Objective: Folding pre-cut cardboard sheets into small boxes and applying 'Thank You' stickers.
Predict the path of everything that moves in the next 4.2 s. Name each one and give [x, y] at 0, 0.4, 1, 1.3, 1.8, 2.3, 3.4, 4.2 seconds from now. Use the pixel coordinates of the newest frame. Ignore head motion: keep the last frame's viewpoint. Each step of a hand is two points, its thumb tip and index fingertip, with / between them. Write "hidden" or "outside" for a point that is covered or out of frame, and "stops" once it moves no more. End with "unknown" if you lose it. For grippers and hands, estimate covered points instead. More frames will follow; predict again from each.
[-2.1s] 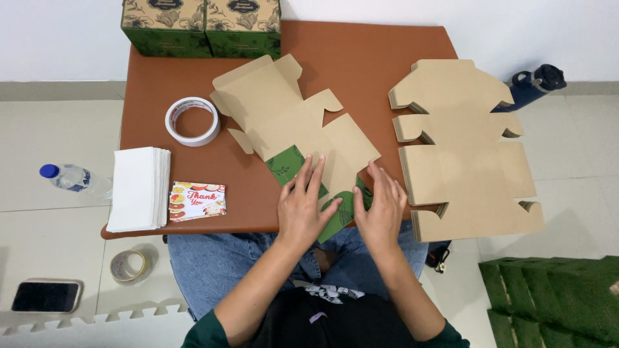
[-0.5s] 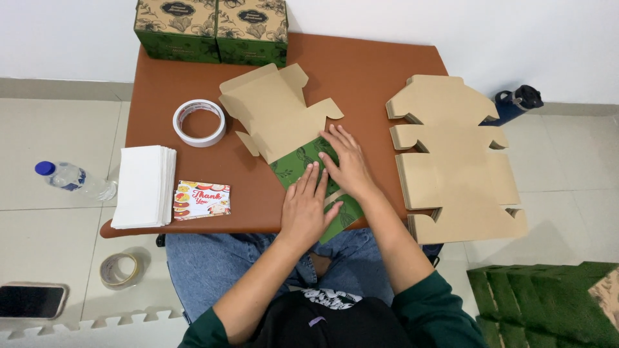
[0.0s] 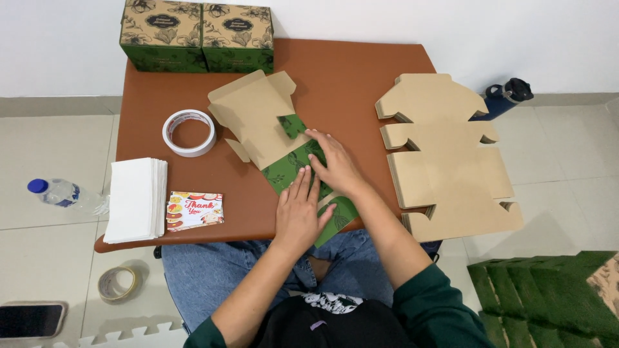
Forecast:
green floral cardboard box: [285, 153] [282, 152] [278, 157] [277, 157] [294, 147] [298, 133] [266, 147] [259, 146]
left hand: [335, 205]/[318, 177] [336, 205]/[319, 176] [327, 203]/[319, 174] [253, 206]/[234, 142] [242, 158]/[242, 161] [233, 147]/[233, 98] [192, 188]/[201, 170] [293, 173]/[298, 167]
right hand: [313, 159]/[307, 133] [302, 146]/[292, 120] [308, 141]/[314, 119] [361, 216]/[367, 182] [383, 182]/[386, 178] [389, 157]/[391, 156] [358, 126]/[357, 119] [348, 184]/[344, 182]

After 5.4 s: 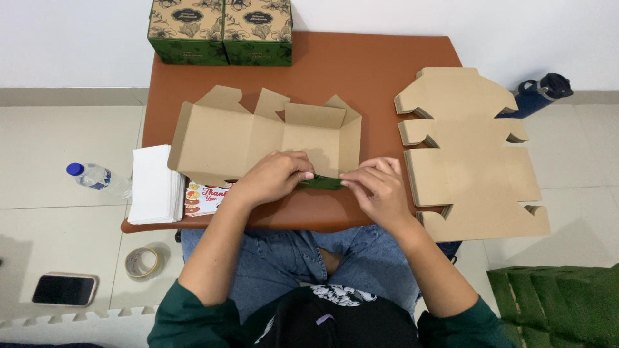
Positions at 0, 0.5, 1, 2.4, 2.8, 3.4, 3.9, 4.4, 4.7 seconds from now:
green floral cardboard box: [271, 141] [275, 141] [274, 140] [321, 138] [311, 139] [309, 138] [312, 138] [315, 136] [317, 136]
left hand: [310, 174]/[311, 180] [310, 171]/[315, 179] [312, 177]/[315, 183] [271, 161]/[288, 141] [306, 206]/[303, 197] [300, 194]/[297, 199] [307, 194]/[301, 196] [313, 185]/[307, 181] [312, 186]/[304, 188]
right hand: [345, 180]/[344, 179] [348, 178]/[345, 176] [337, 184]/[337, 186] [313, 205]/[307, 193] [331, 182]/[328, 183] [323, 177]/[326, 180] [326, 173]/[325, 181] [333, 172]/[318, 180] [385, 166]/[357, 154]

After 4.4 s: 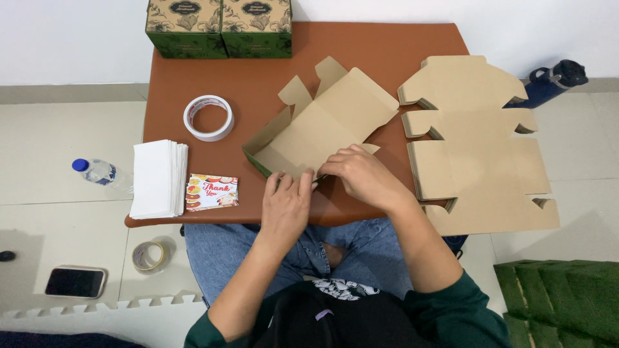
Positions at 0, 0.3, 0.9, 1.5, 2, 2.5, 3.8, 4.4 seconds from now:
green floral cardboard box: [319, 130] [321, 131] [316, 133] [313, 131] [315, 128] [319, 126] [311, 139] [309, 139]
left hand: [317, 181]/[311, 176] [316, 182]/[308, 183] [316, 181]/[310, 185] [317, 182]/[310, 188] [319, 183]/[311, 189] [293, 198]/[312, 169] [293, 177]/[291, 175] [300, 182]/[296, 181]
right hand: [337, 167]/[323, 175] [391, 161]/[363, 149] [352, 165]/[347, 163] [343, 167]/[339, 171] [332, 175]/[325, 180] [367, 159]/[348, 153] [330, 195]/[324, 190] [328, 195]/[319, 193]

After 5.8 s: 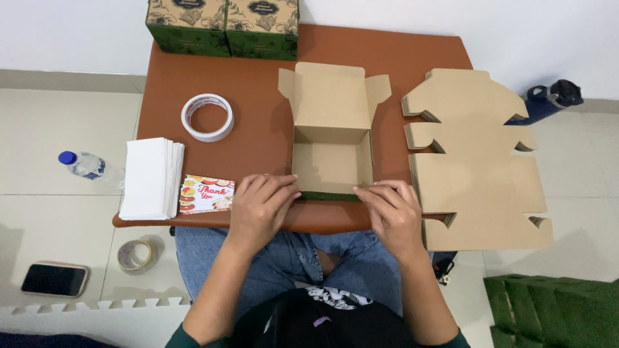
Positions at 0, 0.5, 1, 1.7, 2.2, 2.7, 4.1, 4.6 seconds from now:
green floral cardboard box: [332, 137] [335, 135] [335, 135] [335, 135] [335, 135] [335, 135] [336, 134] [346, 140]
Thank You sticker: [208, 195] [208, 195] [203, 195] [324, 161] [335, 150] [332, 156] [334, 151] [334, 151]
left hand: [297, 190]/[301, 187] [199, 218]/[196, 207] [204, 222]/[202, 211] [298, 166]/[296, 165] [310, 151]/[316, 136] [314, 150]/[316, 151] [297, 61]/[298, 84] [315, 132]/[310, 100]
right hand: [366, 194]/[356, 191] [243, 229]/[233, 215] [216, 198]/[214, 181] [346, 154]/[352, 140] [349, 146]/[348, 146] [342, 144]/[343, 150] [389, 69]/[382, 79] [387, 132]/[407, 92]

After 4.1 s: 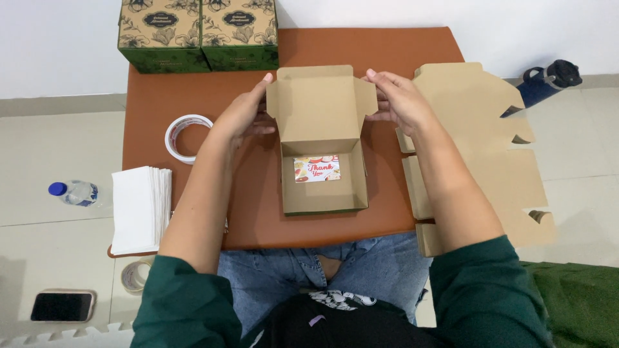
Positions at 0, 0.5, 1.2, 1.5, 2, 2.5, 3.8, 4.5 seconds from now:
green floral cardboard box: [321, 145] [323, 161] [325, 180] [325, 179] [322, 178] [321, 179] [314, 50] [309, 21]
left hand: [269, 73]/[277, 94] [288, 157]/[280, 121] [296, 223]/[301, 177] [300, 209]/[306, 180] [299, 207]/[305, 181] [298, 207]/[308, 188] [287, 76]/[278, 74] [283, 59]/[276, 68]
right hand: [372, 71]/[367, 81] [370, 147]/[389, 102] [366, 207]/[360, 180] [359, 202]/[358, 180] [359, 202]/[355, 185] [356, 206]/[350, 188] [343, 84]/[339, 50] [338, 59]/[333, 25]

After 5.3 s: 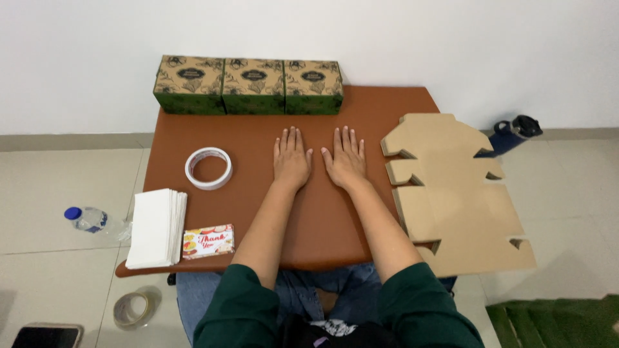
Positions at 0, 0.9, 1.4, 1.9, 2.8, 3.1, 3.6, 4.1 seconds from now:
flat pre-cut cardboard sheet: [451, 189] [451, 189] [451, 189] [451, 189] [461, 185] [466, 187] [352, 212] [297, 190]
left hand: [310, 151]/[298, 133] [336, 199]/[327, 173] [418, 233]/[423, 206] [431, 276]/[435, 244] [442, 240]/[444, 238] [475, 243]/[483, 242] [306, 283]/[323, 278] [258, 246]/[250, 245]
right hand: [323, 150]/[337, 132] outside outside [469, 267]/[476, 240] [481, 263]/[475, 245] [498, 259]/[491, 237] [393, 268]/[377, 252] [331, 245]/[324, 230]

